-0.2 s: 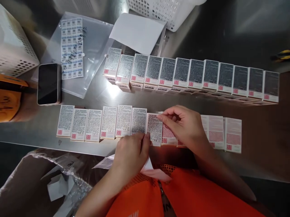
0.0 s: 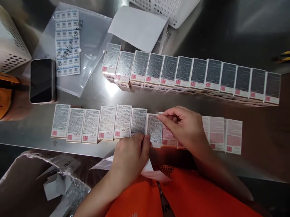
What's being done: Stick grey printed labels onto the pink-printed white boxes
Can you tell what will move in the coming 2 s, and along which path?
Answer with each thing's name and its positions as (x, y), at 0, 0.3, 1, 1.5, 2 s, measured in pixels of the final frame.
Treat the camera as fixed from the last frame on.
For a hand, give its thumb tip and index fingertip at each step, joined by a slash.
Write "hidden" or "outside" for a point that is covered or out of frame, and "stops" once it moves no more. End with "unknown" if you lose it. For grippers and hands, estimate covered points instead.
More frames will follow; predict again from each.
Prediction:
white label backing sheet: (145, 169) (146, 168) (146, 168) (146, 174) (119, 185)
left hand: (147, 135)/(146, 148) (147, 135)/(145, 148) (147, 135)/(144, 148) (148, 138)/(140, 150) (101, 154)/(107, 169)
right hand: (159, 115)/(163, 119) (158, 114)/(162, 118) (158, 115)/(162, 118) (159, 116)/(166, 107) (157, 144)/(162, 130)

